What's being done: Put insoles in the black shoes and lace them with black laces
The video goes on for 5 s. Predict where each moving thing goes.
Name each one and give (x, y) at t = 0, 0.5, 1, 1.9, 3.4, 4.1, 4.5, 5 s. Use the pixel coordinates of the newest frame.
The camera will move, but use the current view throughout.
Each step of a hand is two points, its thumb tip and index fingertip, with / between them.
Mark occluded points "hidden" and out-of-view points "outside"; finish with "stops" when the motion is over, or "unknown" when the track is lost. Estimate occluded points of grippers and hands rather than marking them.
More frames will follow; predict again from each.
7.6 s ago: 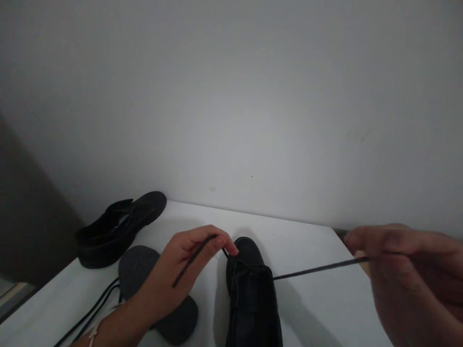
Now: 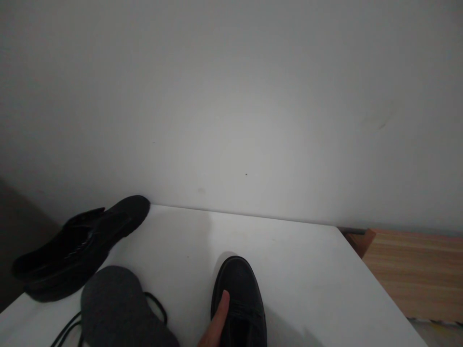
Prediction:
black shoelace: hidden hidden outside outside (241, 317) (241, 312) (241, 303) (240, 294)

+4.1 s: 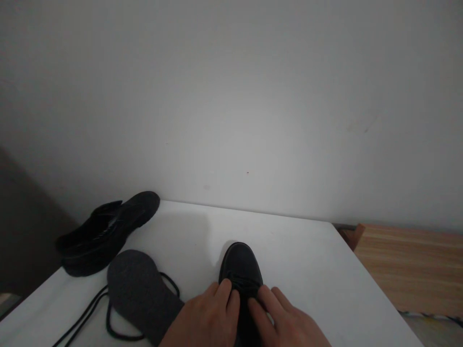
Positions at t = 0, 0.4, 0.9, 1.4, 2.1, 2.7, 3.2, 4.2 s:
black shoelace: (245, 286) (244, 279) (243, 270) (267, 289) (265, 263) (254, 279) (250, 282) (246, 285)
left hand: (222, 308)/(236, 306) (227, 301)/(236, 307) (233, 290)/(241, 297) (248, 261)/(261, 270) (264, 267)/(268, 267) (233, 260)/(234, 273) (193, 302)/(194, 322) (214, 293)/(221, 308)
right hand: (257, 309)/(247, 307) (260, 299)/(250, 301) (262, 297)/(246, 291) (315, 255)/(314, 260) (255, 269)/(244, 254) (289, 261)/(275, 264) (329, 285)/(321, 296) (273, 301)/(266, 309)

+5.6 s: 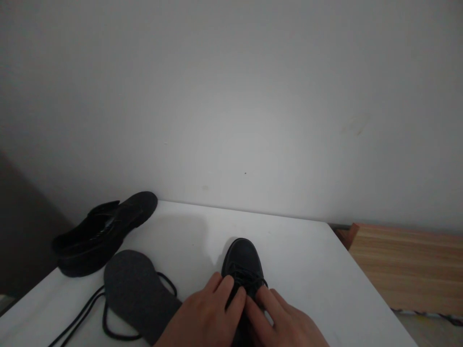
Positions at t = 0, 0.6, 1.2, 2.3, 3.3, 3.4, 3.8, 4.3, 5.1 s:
black leather shoe: (244, 287) (246, 302) stops
black shoelace: (245, 276) (253, 284) (251, 275) (253, 286) (256, 286) (259, 294) (256, 285) (247, 280) (249, 281)
left hand: (227, 308)/(240, 298) (239, 285)/(251, 288) (259, 282)/(264, 272) (250, 306)/(262, 312) (246, 296)/(242, 293) (252, 297)/(249, 282) (253, 297)/(251, 310) (241, 288)/(238, 283) (242, 293)/(253, 294)

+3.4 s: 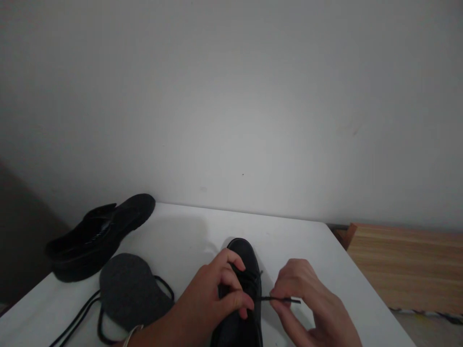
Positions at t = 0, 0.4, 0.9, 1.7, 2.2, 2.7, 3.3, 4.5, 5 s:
black leather shoe: (243, 291) (243, 291) (243, 291) (243, 291) (243, 291) (243, 291) (243, 291) hidden (332, 268)
black shoelace: (256, 296) (253, 287) (245, 282) (247, 283) (245, 290) (247, 282) (245, 286) hidden (327, 239)
left hand: (249, 299)/(246, 284) (250, 299)/(248, 312) (238, 290)/(235, 285) (239, 295)/(250, 296) (228, 291)/(244, 294) (232, 294)/(247, 301) (226, 310)/(239, 319) unknown
right hand: (273, 294)/(273, 302) (254, 288)/(254, 278) (249, 299)/(240, 298) (249, 292)/(247, 304) (253, 297)/(247, 300) (252, 293)/(247, 301) (257, 284)/(252, 294) unknown

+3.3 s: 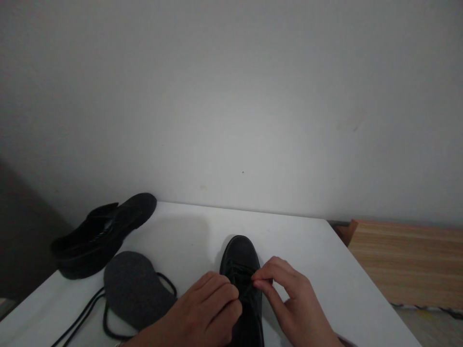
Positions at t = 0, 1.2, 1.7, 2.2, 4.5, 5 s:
black leather shoe: (244, 297) hidden (333, 264) (334, 256) (340, 271) (340, 271)
black shoelace: (245, 280) hidden (328, 236) (331, 233) (333, 238) (333, 238)
black leather shoe: (101, 238) hidden hidden (119, 229) (222, 294) (222, 294)
gray felt insole: (140, 297) (140, 297) (140, 297) (140, 297) outside (238, 299)

